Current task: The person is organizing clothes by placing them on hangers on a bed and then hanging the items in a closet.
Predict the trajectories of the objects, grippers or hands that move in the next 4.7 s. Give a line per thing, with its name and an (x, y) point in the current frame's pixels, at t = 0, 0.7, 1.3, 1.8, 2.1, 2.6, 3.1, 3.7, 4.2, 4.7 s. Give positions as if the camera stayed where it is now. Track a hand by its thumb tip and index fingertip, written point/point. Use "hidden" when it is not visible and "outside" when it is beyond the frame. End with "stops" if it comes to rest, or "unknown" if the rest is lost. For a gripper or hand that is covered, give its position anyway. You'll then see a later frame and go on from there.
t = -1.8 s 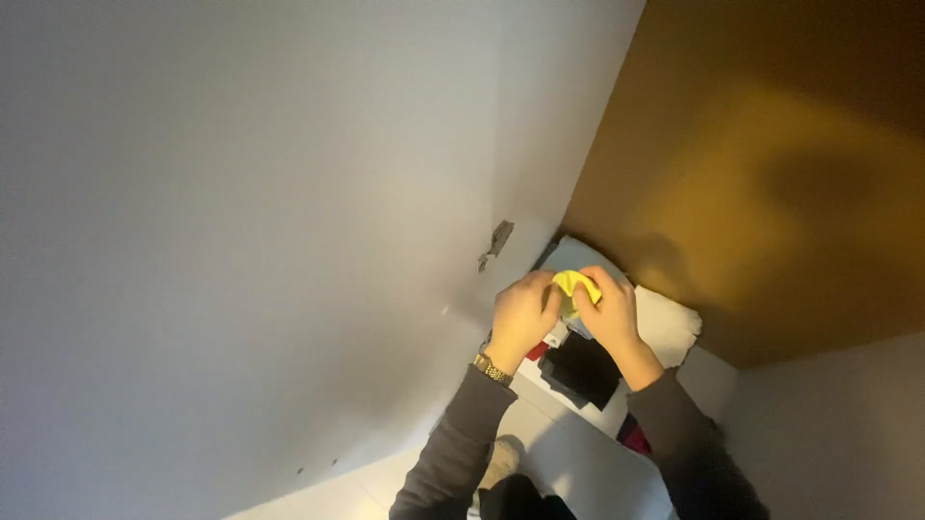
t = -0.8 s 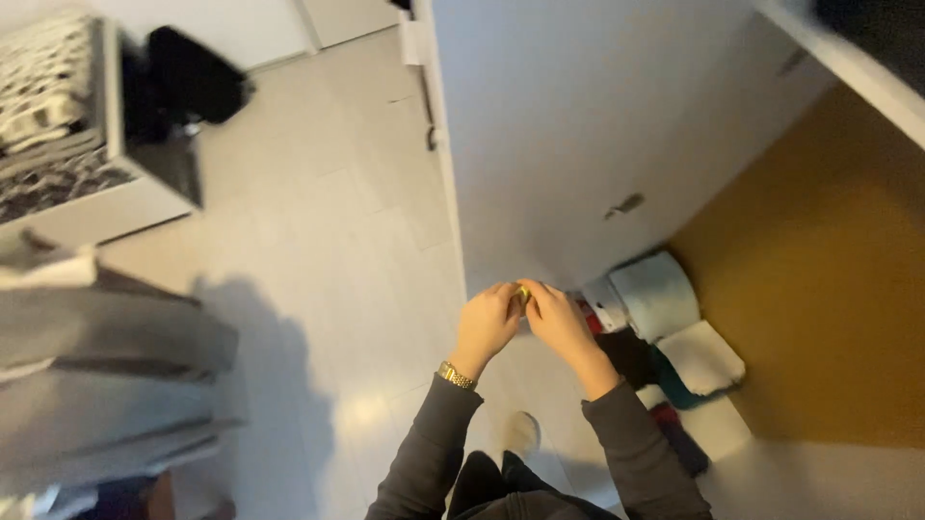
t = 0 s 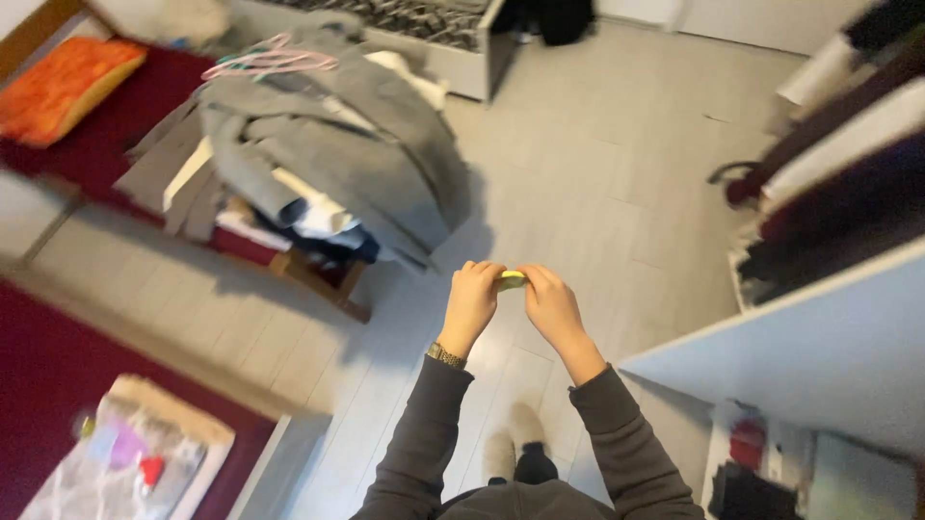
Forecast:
yellow cleaning cloth: (512, 279) (376, 285) (274, 355) (199, 419) (150, 428) (142, 461) (157, 474) (143, 451) (141, 466) (141, 466)
left hand: (499, 281)/(506, 275) (351, 302)/(351, 286) (244, 375)/(228, 375) (146, 435)/(124, 439) (68, 458)/(57, 454) (60, 473)/(56, 480) (78, 494)/(88, 494) (80, 470)/(75, 472) (59, 384)/(33, 382) (60, 246)/(49, 240)
right hand: (532, 284)/(517, 274) (368, 279)/(357, 274) (236, 358)/(230, 353) (135, 416)/(129, 423) (120, 432)/(95, 439) (68, 453)/(81, 450) (98, 465)/(109, 459) (105, 435)/(93, 430) (68, 357)/(56, 342) (90, 232)/(83, 218)

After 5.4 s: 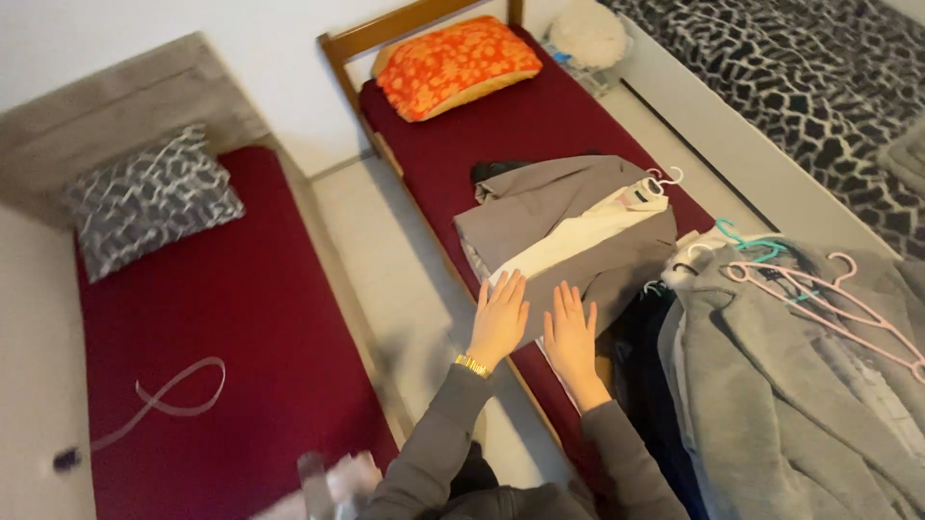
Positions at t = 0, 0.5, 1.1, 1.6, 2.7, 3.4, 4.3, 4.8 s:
white plastic hanger: (653, 185) (653, 185) (653, 185) (653, 185) (656, 189) (635, 166) (598, 161) (609, 132)
grey blazer with cream inner layer: (567, 238) (567, 238) (567, 238) (567, 238) (578, 245) (577, 218) (571, 207) (549, 188)
pink garment: hidden (623, 199) (623, 199) (623, 199) (623, 199) (609, 179) (575, 169) (581, 160)
left hand: (526, 303)/(523, 279) (555, 192)/(559, 172) (609, 150)/(616, 136) (613, 144)/(621, 138) (594, 170)/(598, 168) (598, 169)/(596, 154) (574, 117)/(578, 114) (606, 119)/(610, 124)
right hand: (546, 314)/(556, 290) (572, 211)/(587, 196) (616, 163)/(634, 157) (628, 171)/(642, 171) (647, 203)/(662, 200) (638, 171)/(640, 179) (627, 173)/(628, 172) (619, 152)/(621, 151)

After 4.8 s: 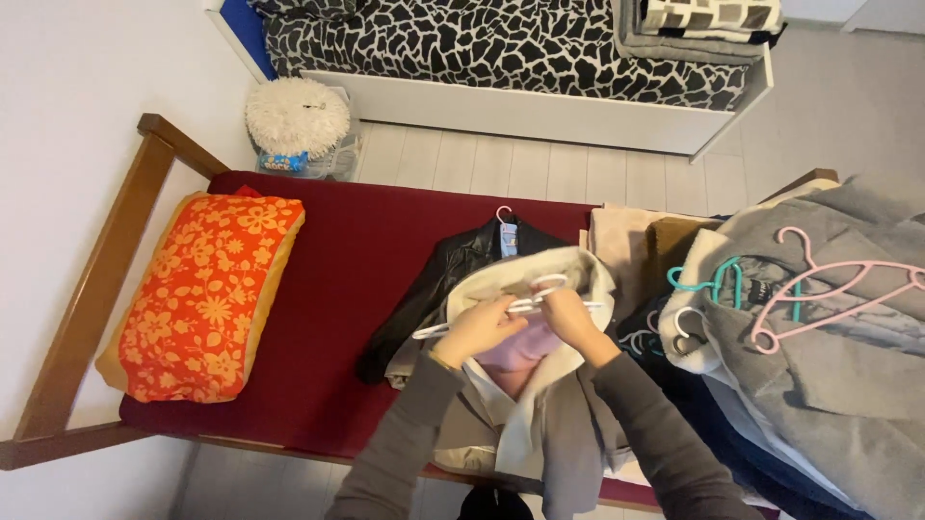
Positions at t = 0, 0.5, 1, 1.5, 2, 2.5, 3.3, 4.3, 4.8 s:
white plastic hanger: (520, 306) (506, 295) (507, 295) (494, 298) (454, 280) (447, 261) (498, 285) (601, 401) outside
pink garment: (517, 351) (523, 351) (522, 324) (517, 340) (517, 336) (531, 338) (540, 368) stops
left hand: (527, 322)/(517, 302) (497, 292)/(484, 305) (491, 290)/(481, 300) (476, 281)/(469, 293) (448, 249)/(439, 263) (424, 245)/(422, 258) (478, 278)/(469, 289) (589, 370)/(567, 373) outside
right hand: (537, 301)/(535, 296) (562, 326)/(579, 308) (546, 328)/(545, 324) (533, 355)/(545, 369) (567, 402)/(564, 388) (603, 423)/(605, 429) (571, 364)/(577, 339) (637, 476)/(672, 461) outside

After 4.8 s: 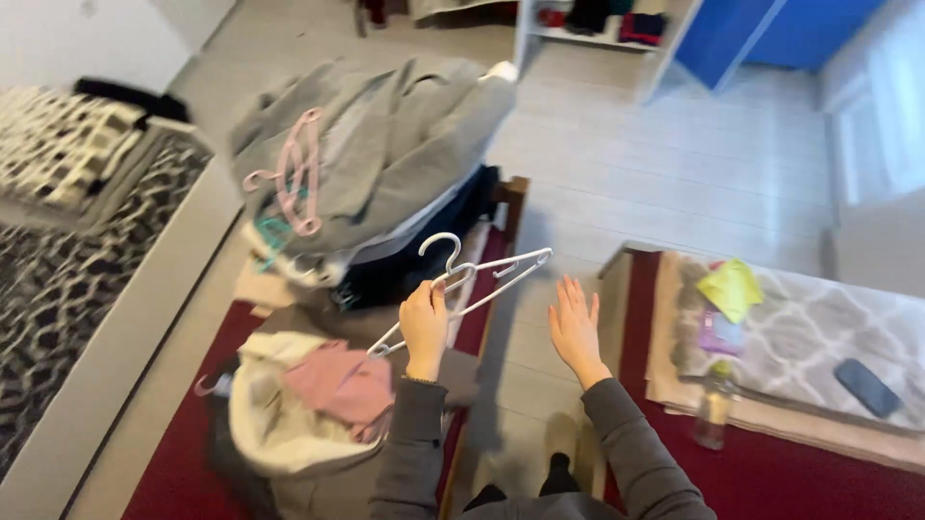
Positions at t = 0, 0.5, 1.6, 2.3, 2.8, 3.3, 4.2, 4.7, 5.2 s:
yellow cleaning cloth: (731, 289) (731, 289) (730, 288) (700, 270) (505, 270) (346, 308) (300, 381) (247, 284) (307, 400)
white plastic hanger: (462, 286) (581, 259) (509, 264) (546, 271) (469, 255) (301, 319) (195, 345) (238, 358) (196, 378)
left hand: (442, 282)/(440, 294) (568, 252)/(561, 267) (492, 268)/(493, 276) (529, 272)/(528, 284) (450, 266)/(453, 273) (284, 354)/(299, 363) (192, 380)/(212, 379) (228, 391)/(245, 390) (191, 410)/(214, 409)
right hand: (551, 308)/(557, 284) (691, 314)/(702, 292) (688, 299)/(697, 294) (710, 280)/(724, 271) (529, 263)/(514, 261) (359, 286)/(363, 273) (310, 380)/(299, 380) (239, 243)/(232, 256) (308, 377)/(300, 370)

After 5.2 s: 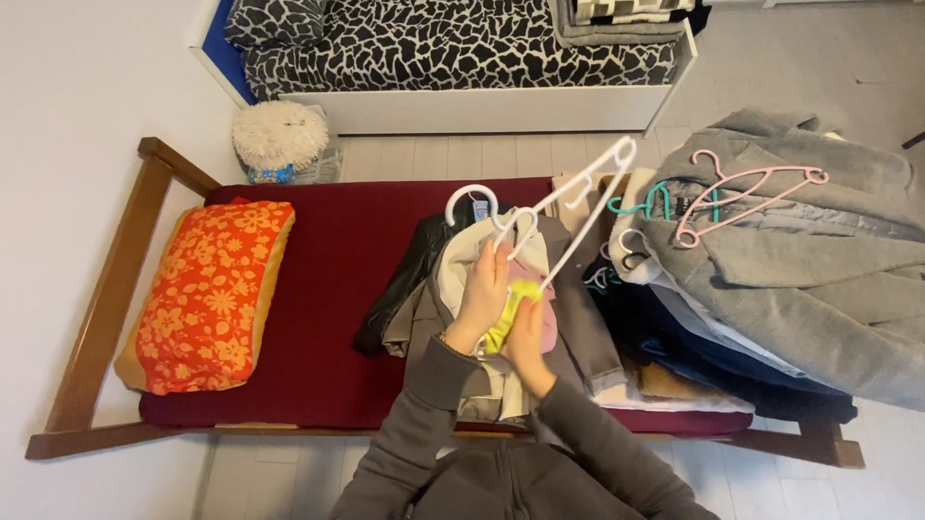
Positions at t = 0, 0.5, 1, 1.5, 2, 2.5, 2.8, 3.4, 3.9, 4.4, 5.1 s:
yellow cleaning cloth: (513, 311) (573, 253) (556, 265) (507, 300) (596, 235) (512, 298) (585, 239) (496, 324) (528, 246) (565, 267) (561, 251)
white plastic hanger: (529, 237) (533, 251) (536, 245) (534, 218) (531, 251) (526, 232) (526, 253) (505, 235) (498, 271) (493, 279) (489, 266)
left hand: (503, 248)/(506, 261) (504, 258)/(504, 272) (508, 255)/(508, 268) (510, 233)/(510, 245) (500, 254)/(500, 267) (500, 243)/(500, 260) (495, 255)/(492, 270) (484, 235)/(480, 245) (489, 261)/(475, 272) (476, 265)/(463, 279) (468, 255)/(458, 268)
right hand: (531, 301)/(531, 288) (607, 234)/(584, 226) (594, 243)/(580, 239) (512, 294)/(510, 285) (641, 214)/(627, 207) (525, 289)/(524, 283) (626, 218)/(606, 217) (517, 316)/(514, 301) (522, 265)/(534, 248) (567, 274)/(576, 266) (563, 252)/(571, 246)

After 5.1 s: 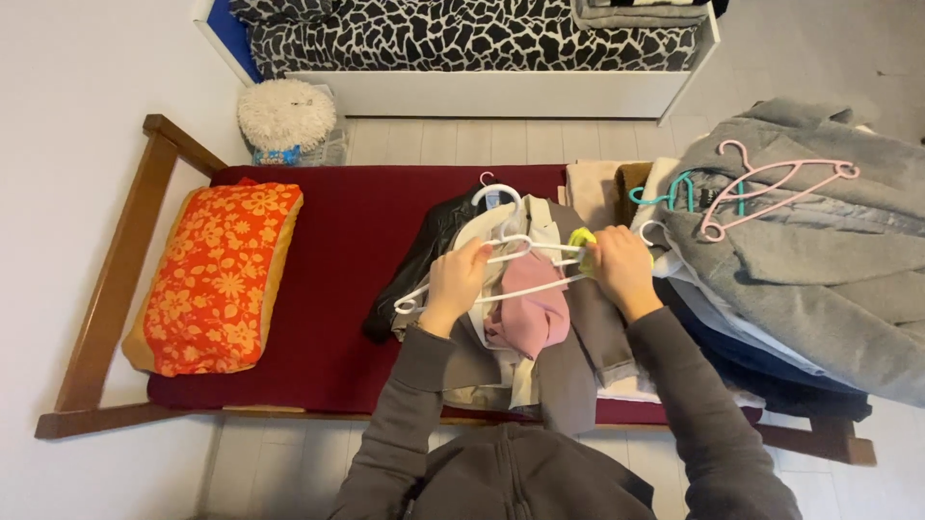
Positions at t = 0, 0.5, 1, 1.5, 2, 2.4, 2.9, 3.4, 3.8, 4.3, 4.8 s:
yellow cleaning cloth: (584, 246) (582, 245) (595, 251) (580, 241) (563, 238) (612, 246) (539, 250) (540, 237) (541, 233) (543, 250) (543, 234)
white plastic hanger: (513, 260) (518, 261) (529, 258) (508, 255) (511, 259) (514, 261) (534, 219) (520, 246) (507, 252) (493, 249) (507, 249)
left hand: (493, 248)/(480, 260) (500, 249)/(486, 263) (519, 242)/(503, 254) (488, 243)/(474, 257) (493, 247)/(478, 265) (489, 248)/(483, 261) (514, 244)/(523, 243) (521, 246)/(503, 210) (503, 240)/(493, 242) (481, 237)/(471, 242) (499, 240)/(487, 246)
right hand: (587, 247)/(594, 241) (551, 249)/(555, 237) (548, 232)/(550, 232) (587, 233)/(595, 240) (561, 244)/(573, 242) (634, 235)/(632, 248) (540, 250)/(540, 242) (546, 262)/(552, 249) (546, 259)/(555, 235) (563, 253)/(558, 239) (537, 248)/(538, 220)

